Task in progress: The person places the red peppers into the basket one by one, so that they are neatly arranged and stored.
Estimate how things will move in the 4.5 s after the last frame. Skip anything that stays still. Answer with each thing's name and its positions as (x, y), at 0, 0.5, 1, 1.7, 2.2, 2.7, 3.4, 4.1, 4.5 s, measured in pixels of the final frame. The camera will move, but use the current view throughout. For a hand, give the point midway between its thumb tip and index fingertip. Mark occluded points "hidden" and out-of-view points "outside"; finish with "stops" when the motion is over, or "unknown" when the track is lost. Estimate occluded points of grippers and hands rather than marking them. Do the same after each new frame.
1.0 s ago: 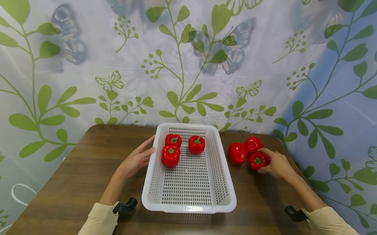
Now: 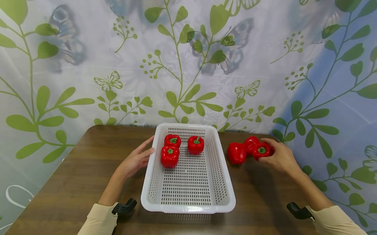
red bell pepper: (262, 151) (255, 146) (245, 142) (224, 139) (210, 145) (206, 150) (201, 156) (199, 159) (199, 159)
right hand: (264, 149) (257, 144) (246, 139) (227, 136) (214, 143) (208, 149) (203, 155) (201, 158) (201, 158)

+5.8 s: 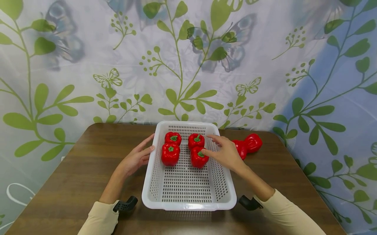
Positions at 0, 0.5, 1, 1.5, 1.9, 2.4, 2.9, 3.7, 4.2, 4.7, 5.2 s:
red bell pepper: (239, 149) (239, 149) (239, 149) (239, 149) (237, 151) (237, 151) (239, 148) (229, 137) (211, 137) (189, 154) (175, 168)
right hand: (208, 144) (232, 136) (242, 138) (241, 140) (239, 143) (239, 144) (243, 141) (233, 133) (214, 135) (191, 152) (178, 168)

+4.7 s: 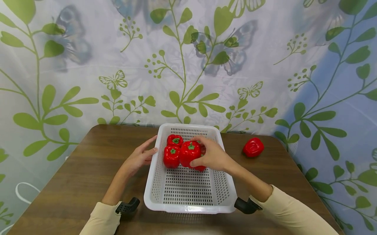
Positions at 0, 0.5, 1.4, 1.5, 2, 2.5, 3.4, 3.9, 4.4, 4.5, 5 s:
red bell pepper: (190, 154) (176, 168) (170, 174) stops
right hand: (193, 153) (179, 167) (172, 174) (172, 174) (172, 175) (178, 165) (218, 139) (240, 131) (254, 128) (257, 129) (264, 135)

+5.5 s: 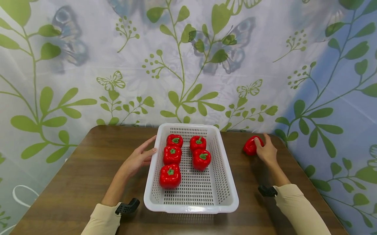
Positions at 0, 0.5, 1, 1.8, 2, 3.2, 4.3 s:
red bell pepper: (253, 146) (252, 145) (252, 145) (251, 146) (251, 146) (244, 137) (215, 169)
right hand: (264, 136) (261, 138) (259, 138) (259, 138) (259, 138) (248, 131) (216, 157)

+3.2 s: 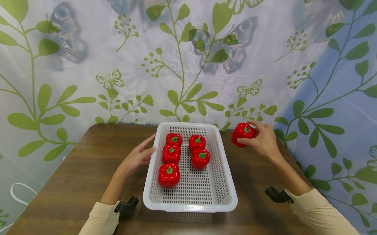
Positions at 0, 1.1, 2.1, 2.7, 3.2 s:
red bell pepper: (243, 134) (214, 158) (205, 171) (204, 174) (202, 175)
right hand: (247, 130) (215, 156) (205, 171) (204, 174) (203, 175)

